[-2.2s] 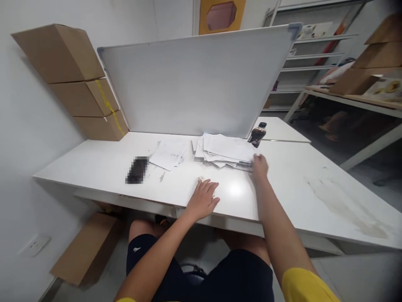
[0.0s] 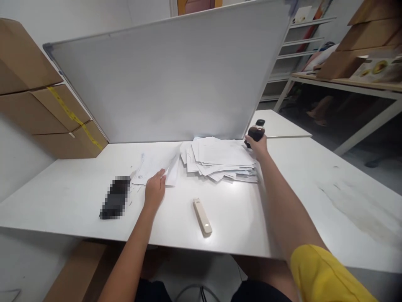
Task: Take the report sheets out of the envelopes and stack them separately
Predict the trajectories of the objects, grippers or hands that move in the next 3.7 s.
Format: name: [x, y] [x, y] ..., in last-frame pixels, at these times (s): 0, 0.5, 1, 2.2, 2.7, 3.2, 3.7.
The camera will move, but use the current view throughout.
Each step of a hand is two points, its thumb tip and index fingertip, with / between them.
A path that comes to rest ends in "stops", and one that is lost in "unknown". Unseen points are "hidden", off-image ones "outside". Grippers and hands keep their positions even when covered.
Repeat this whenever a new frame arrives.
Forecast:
dark cola bottle: hidden [285, 152] [282, 189] [290, 190] stops
white report sheets with printed list: [172, 166] [167, 161] [171, 165] outside [220, 294] [227, 283] [255, 276]
left hand: [164, 176]/[165, 170] [160, 176]/[162, 173] [159, 174]/[161, 179] unknown

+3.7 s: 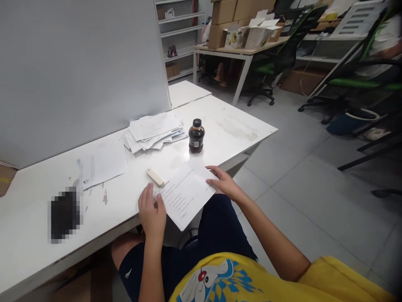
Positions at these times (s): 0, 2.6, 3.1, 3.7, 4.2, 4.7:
white report sheets with printed list: [187, 193] [187, 185] [187, 185] [187, 186] [187, 185] [189, 193]
left hand: [159, 194]/[153, 183] [164, 184]/[161, 170] stops
right hand: [206, 180]/[204, 169] [192, 143]/[196, 130] [190, 140]/[198, 122] [190, 141]/[198, 123] [212, 162]/[213, 161] [179, 208]/[179, 213]

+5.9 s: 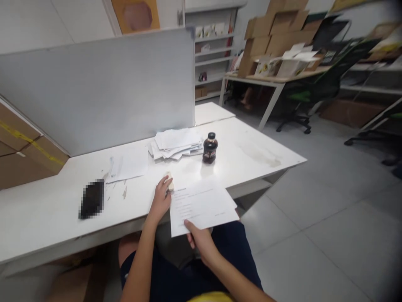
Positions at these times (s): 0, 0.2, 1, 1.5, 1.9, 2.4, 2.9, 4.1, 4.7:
white report sheets with printed list: [201, 206] [198, 205] [201, 198] [216, 166] [179, 142] stops
plain white sheets: [128, 166] [128, 166] [128, 166] [128, 166] [128, 166] [125, 167] [130, 170] [149, 188] [169, 175]
left hand: [168, 193]/[173, 179] [166, 191]/[172, 180] [175, 193]/[176, 183] [177, 195]/[177, 182] [178, 197]/[178, 184] [145, 178]/[132, 172] [130, 178]/[114, 179] [132, 189]/[129, 188] [147, 182]/[146, 178]
right hand: [184, 219]/[188, 230] [182, 214]/[185, 224] [186, 207]/[186, 211] [194, 189]/[195, 185] [168, 146]/[171, 147] [180, 168]/[181, 168] [178, 169]/[180, 170] [172, 176]/[172, 165] [192, 168]/[193, 165]

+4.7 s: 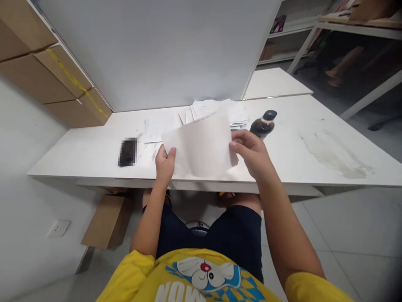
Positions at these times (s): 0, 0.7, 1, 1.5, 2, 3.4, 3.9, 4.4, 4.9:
plain white sheets: [200, 147] [227, 188] [228, 186] [228, 182] [226, 179] [217, 113] stops
white printed form sheets: [154, 131] [154, 131] [154, 131] [154, 131] [154, 131] [160, 129] [159, 130] [214, 177] [242, 190]
left hand: [174, 148]/[173, 144] [192, 177]/[190, 168] [193, 177]/[192, 168] [199, 173]/[202, 160] [196, 173]/[201, 163] [204, 171]/[201, 153] [205, 172]/[201, 153] [170, 168]/[187, 163] [208, 184]/[212, 184]
right hand: [228, 146]/[230, 142] [253, 185]/[252, 179] [254, 184]/[254, 179] [253, 180]/[253, 176] [252, 179]/[248, 170] [174, 134]/[174, 134] [174, 122]/[179, 123] [258, 170]/[257, 163] [277, 172]/[274, 166]

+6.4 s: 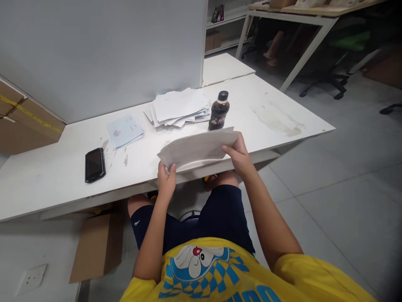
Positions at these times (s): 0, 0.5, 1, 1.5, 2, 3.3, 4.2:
white printed form sheets: [198, 148] [200, 173] [202, 168] [199, 161] [194, 160] [177, 102] [177, 102]
light blue stamped sheets: [125, 131] [125, 131] [125, 131] [125, 131] [125, 131] [125, 131] [114, 133]
left hand: [176, 165]/[171, 160] [177, 179]/[164, 168] [178, 181]/[171, 174] [176, 163]/[174, 150] [176, 162]/[176, 152] [149, 150]/[144, 140] [123, 144]/[130, 147]
right hand: [220, 146]/[222, 136] [227, 169]/[224, 157] [228, 166]/[225, 152] [221, 158]/[218, 146] [216, 159]/[211, 142] [185, 133]/[183, 130] [178, 127]/[173, 128]

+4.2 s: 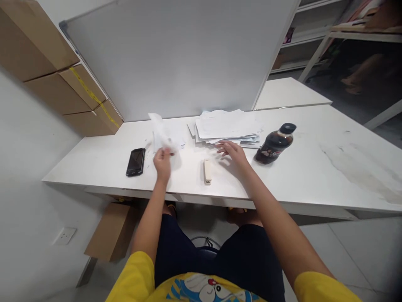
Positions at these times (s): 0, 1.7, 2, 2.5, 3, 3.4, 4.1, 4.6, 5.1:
light blue stamped sheets: [162, 135] [207, 138] [204, 138] [210, 137] [231, 202] [242, 201] [242, 193] [239, 190] [238, 189]
left hand: [169, 149]/[173, 152] [180, 132]/[181, 139] [179, 136]/[181, 141] [194, 138]/[190, 136] [193, 146]/[195, 147] [218, 175]/[221, 165] [219, 179]/[224, 168] [213, 179]/[216, 165] [213, 178]/[216, 167]
right hand: [226, 145]/[219, 144] [225, 140]/[222, 135] [236, 133]/[224, 135] [230, 142]/[230, 136] [266, 206]/[257, 192] [275, 210]/[274, 189] [272, 202]/[276, 182] [273, 191]/[276, 174] [280, 161]/[294, 152]

